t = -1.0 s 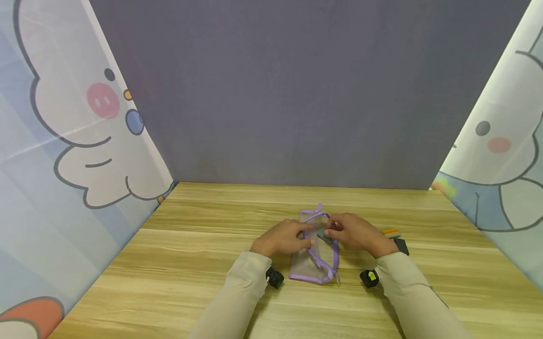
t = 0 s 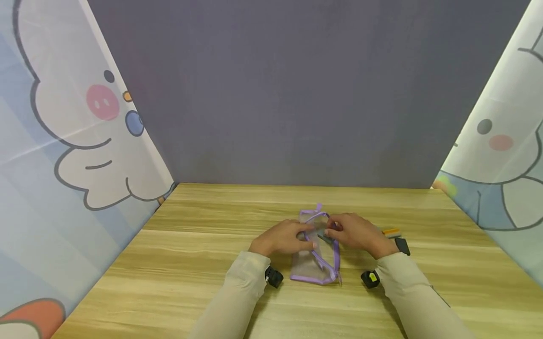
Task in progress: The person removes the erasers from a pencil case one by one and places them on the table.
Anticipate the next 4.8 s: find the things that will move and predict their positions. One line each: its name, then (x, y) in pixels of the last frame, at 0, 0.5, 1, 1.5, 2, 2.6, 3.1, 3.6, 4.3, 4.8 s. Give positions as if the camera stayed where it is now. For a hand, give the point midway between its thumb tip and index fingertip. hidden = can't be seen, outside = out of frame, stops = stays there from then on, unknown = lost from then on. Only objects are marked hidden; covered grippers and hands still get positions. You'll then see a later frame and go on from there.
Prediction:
gray-green eraser: hidden hidden hidden hidden (322, 232) (329, 232) (329, 232) (328, 234) (332, 233) (334, 234)

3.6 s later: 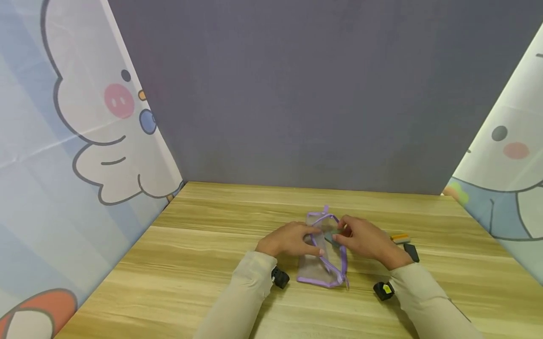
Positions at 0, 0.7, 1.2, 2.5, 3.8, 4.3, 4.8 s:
gray-green eraser: (336, 236) (340, 236) (342, 237) (356, 237) (376, 237) stops
right hand: (338, 239) (342, 238) (344, 239) (357, 238) (379, 241) (388, 239) (392, 240)

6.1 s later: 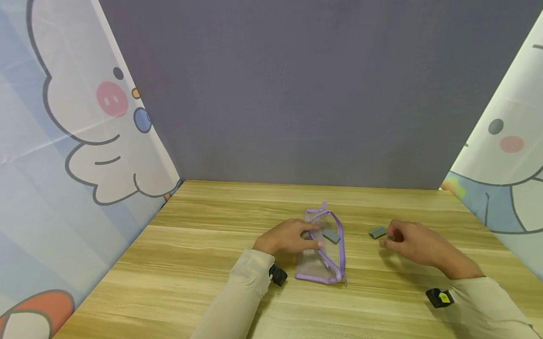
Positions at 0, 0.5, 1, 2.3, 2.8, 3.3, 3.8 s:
right hand: (389, 246) (390, 250) (389, 252) (392, 245) (391, 244) (385, 243) (368, 242)

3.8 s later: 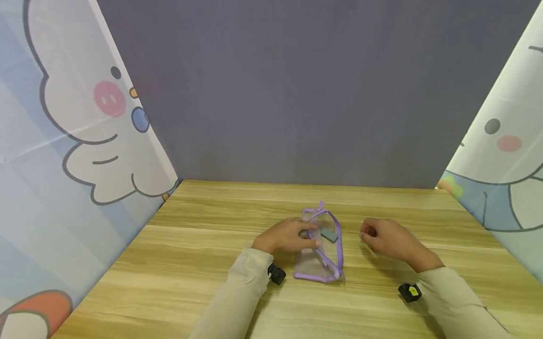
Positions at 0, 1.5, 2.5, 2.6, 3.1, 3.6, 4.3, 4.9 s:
right hand: (366, 241) (326, 237) (328, 240) stops

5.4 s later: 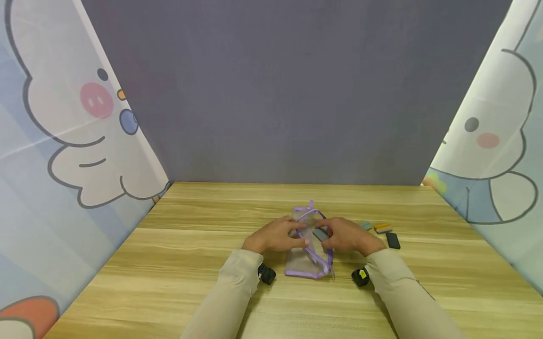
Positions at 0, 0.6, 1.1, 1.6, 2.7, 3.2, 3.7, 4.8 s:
blue-gray eraser: (321, 234) (321, 234) (321, 234) (320, 233) (328, 231) (338, 231) (347, 239) (362, 244)
right hand: (320, 240) (320, 240) (321, 239) (321, 236) (327, 235) (338, 237) (347, 243) (363, 253)

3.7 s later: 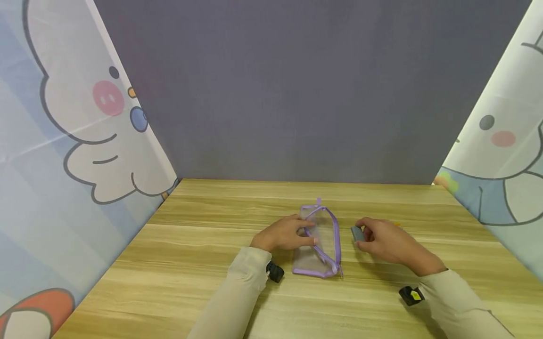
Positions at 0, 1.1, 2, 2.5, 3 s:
blue-gray eraser: (358, 234) (373, 239) (381, 252) (386, 258) hidden
right hand: (358, 238) (374, 249) (378, 258) (388, 266) unknown

